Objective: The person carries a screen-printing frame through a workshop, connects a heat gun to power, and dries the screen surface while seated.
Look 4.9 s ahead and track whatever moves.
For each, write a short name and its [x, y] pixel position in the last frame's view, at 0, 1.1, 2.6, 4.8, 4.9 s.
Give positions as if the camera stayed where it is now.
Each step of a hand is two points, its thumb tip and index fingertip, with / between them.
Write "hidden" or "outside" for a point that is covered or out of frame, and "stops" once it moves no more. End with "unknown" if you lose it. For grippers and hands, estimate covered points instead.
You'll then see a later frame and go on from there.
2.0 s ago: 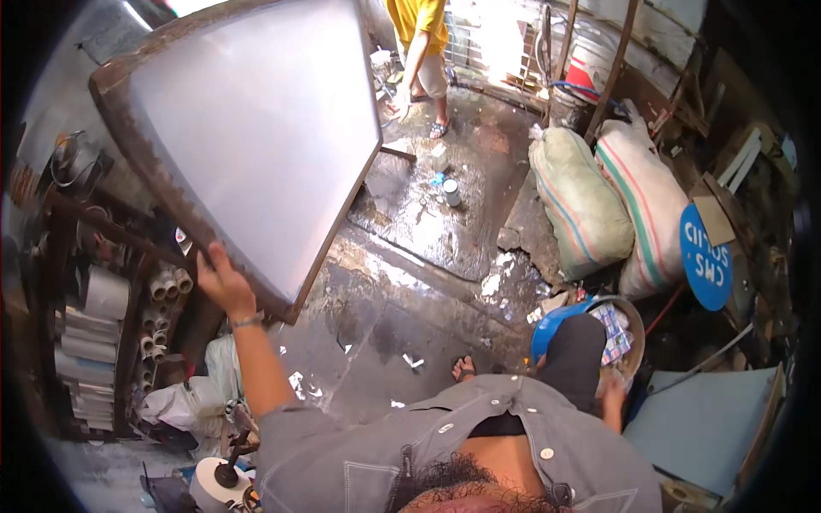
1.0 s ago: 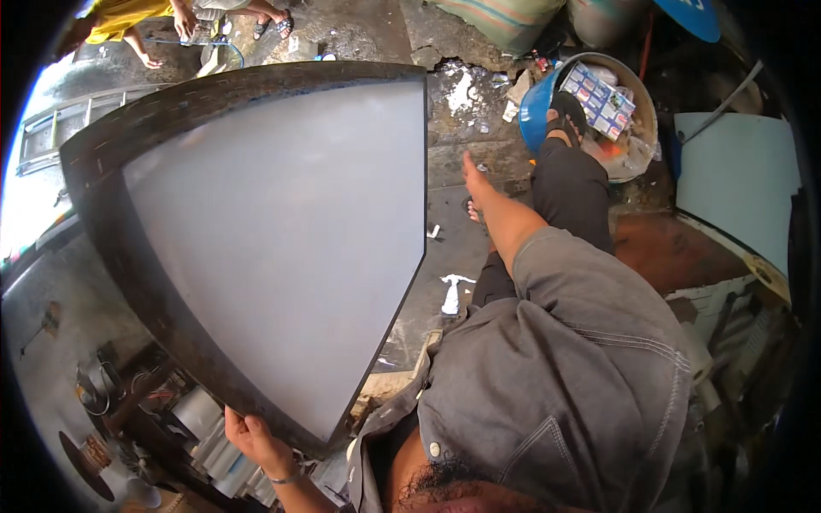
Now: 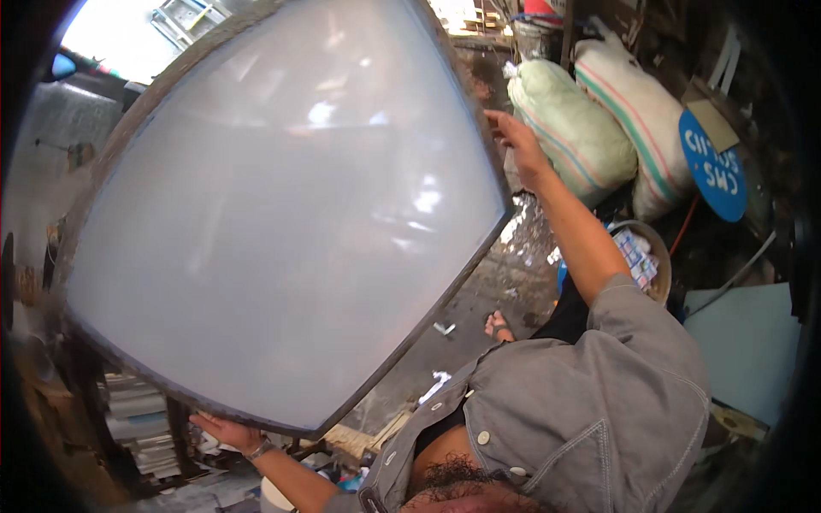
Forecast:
wooden screen-printing frame: [282, 212] [415, 151] [447, 120] hidden hidden
left hand: [193, 415]/[198, 386] [283, 276]/[300, 255] [299, 261]/[320, 236] [646, 352]/[639, 359] [634, 356]/[625, 358]
right hand: [501, 114]/[483, 116] outside unknown

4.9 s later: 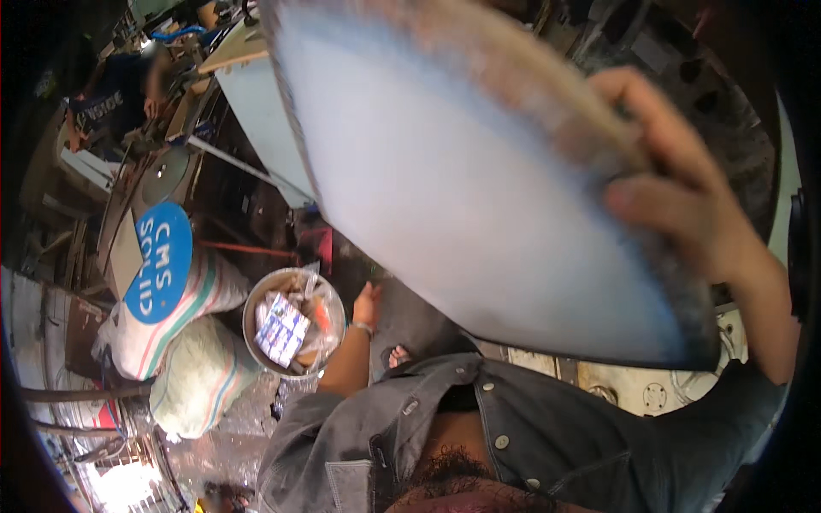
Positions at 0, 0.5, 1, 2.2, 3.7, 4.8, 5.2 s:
wooden screen-printing frame: [481, 192] [544, 221] [538, 195] [463, 57] [392, 14] outside outside
left hand: [367, 280]/[374, 280] [353, 358]/[358, 360] [355, 311]/[350, 308] [380, 220]/[374, 227] [351, 44]/[345, 50] [340, 28]/[339, 34] [344, 9]/[340, 14]
right hand: [616, 194]/[581, 109] [568, 154]/[563, 132] [554, 114]/[555, 111] [459, 25]/[474, 21] outside outside outside

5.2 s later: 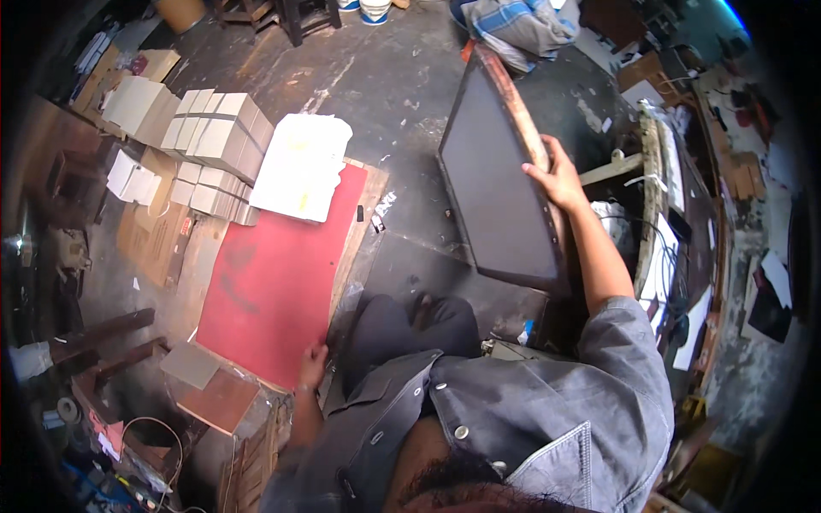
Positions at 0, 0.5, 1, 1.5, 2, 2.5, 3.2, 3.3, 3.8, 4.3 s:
wooden screen-printing frame: [503, 180] [477, 113] [470, 67] [473, 63] [482, 57] stops
white cardboard box: [301, 167] [301, 167] [301, 167] [301, 167] [301, 167] [294, 168] [290, 250] [282, 285] [267, 244] [267, 244]
left hand: [325, 344]/[317, 340] [331, 249]/[319, 244] [372, 208]/[357, 214] [354, 184]/[343, 192] [353, 190]/[340, 195] [340, 169]/[322, 156] [343, 272]/[327, 258] [339, 314]/[325, 305] [373, 184]/[363, 190] [342, 143]/[350, 135]
right hand: [526, 164]/[541, 136] [494, 83]/[497, 67] [478, 32]/[480, 21] [497, 27]/[502, 16] [506, 34]/[519, 19] [509, 192]/[506, 183] [524, 160]/[524, 160] [530, 167]/[531, 170] [485, 155]/[488, 152] [610, 212]/[609, 214]

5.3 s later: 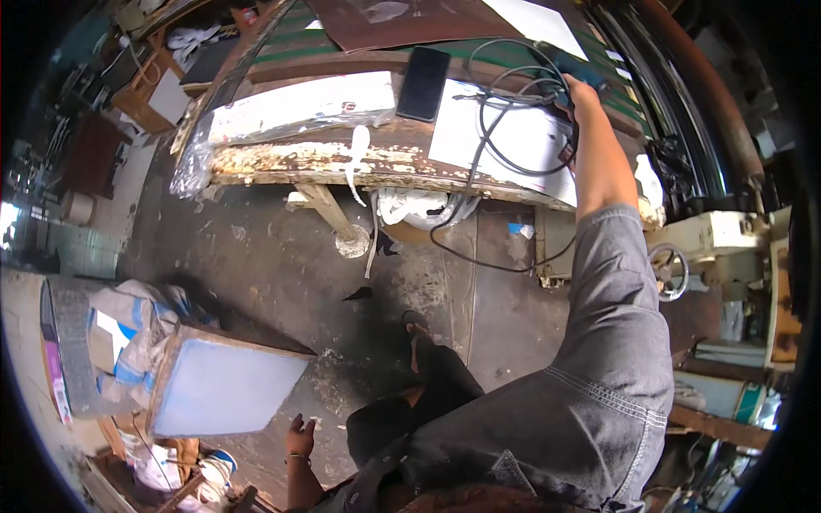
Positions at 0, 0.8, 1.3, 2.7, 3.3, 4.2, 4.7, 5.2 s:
teal corded heat gun: [571, 67] outside hidden [210, 503] [215, 487] [221, 445] [235, 430] [240, 426]
left hand: [312, 419]/[297, 411] [333, 432]/[322, 429] [340, 510]/[331, 507] [223, 498]/[222, 487] [229, 475]/[230, 472] [233, 441]/[237, 443] [251, 428]/[247, 430] [257, 427]/[253, 427]
right hand: [559, 65]/[555, 76] [570, 15]/[536, 8] [103, 460]/[98, 444] [247, 498]/[246, 486] [287, 480]/[285, 470] [348, 420]/[350, 413] [324, 408]/[322, 402] [300, 419]/[298, 415]

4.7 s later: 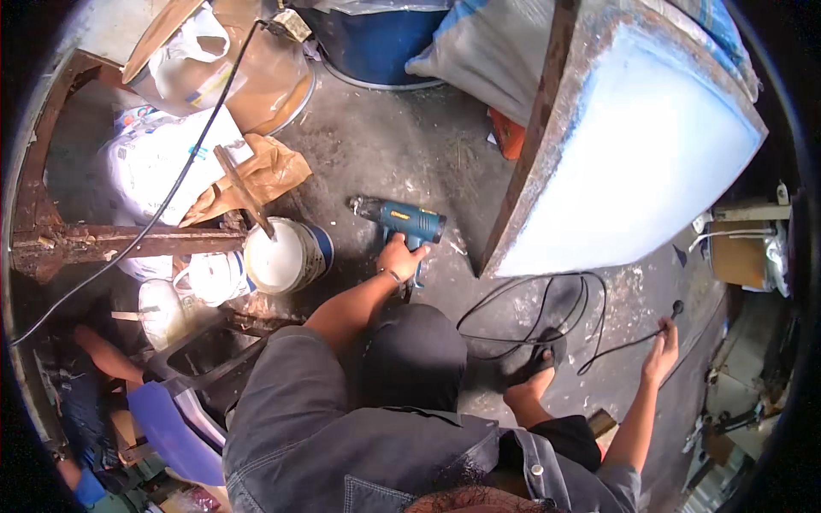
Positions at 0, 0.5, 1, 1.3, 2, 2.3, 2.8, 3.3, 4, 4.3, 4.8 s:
cream extension power socket: [291, 24] [291, 24] [291, 24] [282, 25] [319, 25] [322, 52] [308, 72] [340, 62] [345, 62] [352, 64] [354, 64]
left hand: [426, 246]/[403, 241] [424, 252]/[409, 246] [326, 53]/[300, 57] [319, 28]/[287, 26] [352, 34]/[338, 22] [347, 69]/[342, 55] [311, 94]/[327, 71] [336, 89]/[338, 62] [329, 100]/[329, 66] [322, 92]/[331, 61] [315, 91]/[325, 69]
right hand: [657, 330]/[661, 322] [679, 324]/[688, 319] [679, 361]/[686, 352] [667, 419]/[672, 413] [658, 392]/[662, 384] [567, 333]/[570, 318] [373, 167]/[383, 155] [348, 110]/[357, 123] [353, 97]/[361, 112] [353, 95]/[357, 108] [347, 101]/[346, 120]

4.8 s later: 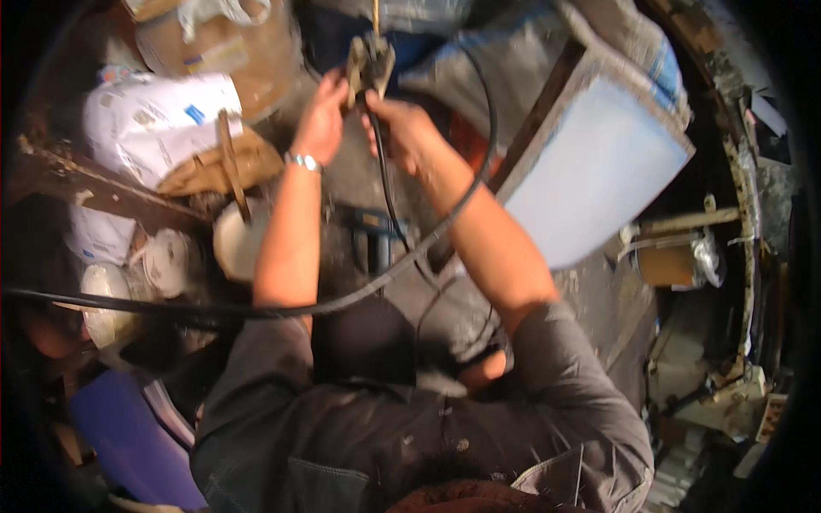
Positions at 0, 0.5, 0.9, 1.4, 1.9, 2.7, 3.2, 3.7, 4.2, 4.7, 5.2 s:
teal corded heat gun: [372, 228] [372, 228] [372, 228] [373, 223] [383, 206] [290, 141] [357, 139] [368, 145] [431, 291] [430, 437] outside
cream extension power socket: [369, 67] [360, 48] [353, 34] [353, 34] [353, 34] [353, 34] [353, 34] [353, 34] [353, 34] [353, 34] hidden
left hand: [342, 79]/[350, 64] [378, 237]/[386, 227] [330, 228]/[336, 234] [331, 240]/[311, 215] [347, 234]/[350, 213] [339, 166]/[335, 160] [412, 180]/[403, 168] [401, 210]/[413, 190] [483, 283]/[476, 264] [502, 395]/[496, 401] outside
right hand: [373, 93]/[365, 110] [379, 257]/[390, 242] [379, 267]/[384, 267] [369, 261]/[386, 254] [377, 260]/[401, 240] [555, 364]/[563, 361] [549, 406]/[562, 396] [544, 404]/[559, 390] [536, 406]/[543, 391] [539, 388]/[545, 376] [600, 349]/[602, 335]

